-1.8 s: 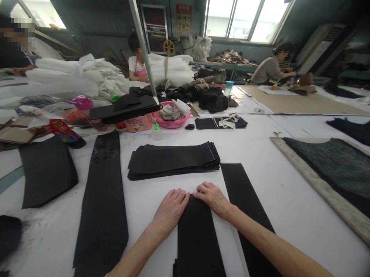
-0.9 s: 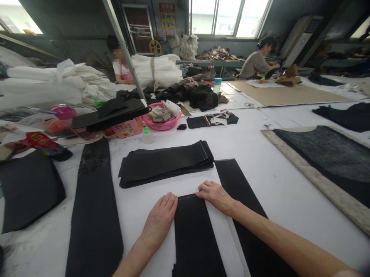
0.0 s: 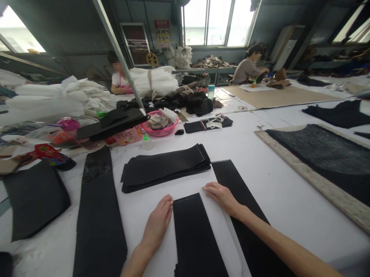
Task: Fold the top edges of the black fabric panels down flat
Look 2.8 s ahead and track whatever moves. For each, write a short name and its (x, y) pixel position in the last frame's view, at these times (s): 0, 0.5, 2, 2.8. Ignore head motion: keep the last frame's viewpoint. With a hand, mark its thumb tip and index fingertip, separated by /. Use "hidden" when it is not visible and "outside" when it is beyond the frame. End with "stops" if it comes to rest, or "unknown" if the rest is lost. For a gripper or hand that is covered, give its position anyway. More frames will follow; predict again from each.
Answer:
black fabric panel with folded edge: (195, 239) (196, 239) (172, 157) outside
left hand: (168, 208)/(174, 201) (171, 210)/(181, 198) (148, 204)/(146, 193) outside/(104, 261)
right hand: (206, 193)/(201, 192) (194, 202)/(188, 195) (196, 116)/(198, 115) (207, 190)/(208, 187)

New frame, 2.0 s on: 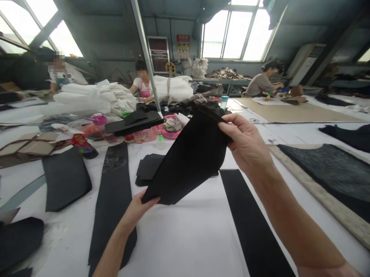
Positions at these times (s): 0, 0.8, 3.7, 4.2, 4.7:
black fabric panel with folded edge: (188, 158) outside hidden hidden hidden
shaped black panel with glued end: (114, 202) (115, 204) (170, 241) (202, 244) (203, 245)
long black fabric strip: (251, 223) (251, 223) (251, 223) (253, 234) (254, 227)
left hand: (160, 198)/(158, 189) (116, 271)/(116, 244) (151, 241)/(155, 227) (194, 252)/(199, 233) (193, 254)/(199, 236)
right hand: (219, 125)/(220, 124) (214, 195)/(214, 193) unknown

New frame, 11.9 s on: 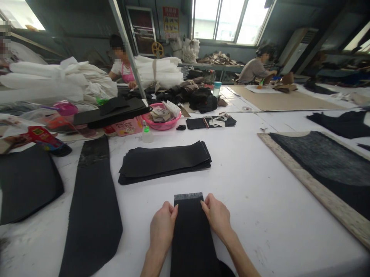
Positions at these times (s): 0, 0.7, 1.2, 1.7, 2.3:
left hand: (175, 205)/(173, 215) (175, 205)/(178, 207) (175, 200)/(184, 192) (179, 203)/(186, 198) (176, 201)/(184, 191)
right hand: (205, 201)/(207, 206) (191, 196)/(191, 193) (190, 196)/(189, 194) (190, 197)/(190, 200) (191, 198)/(189, 192)

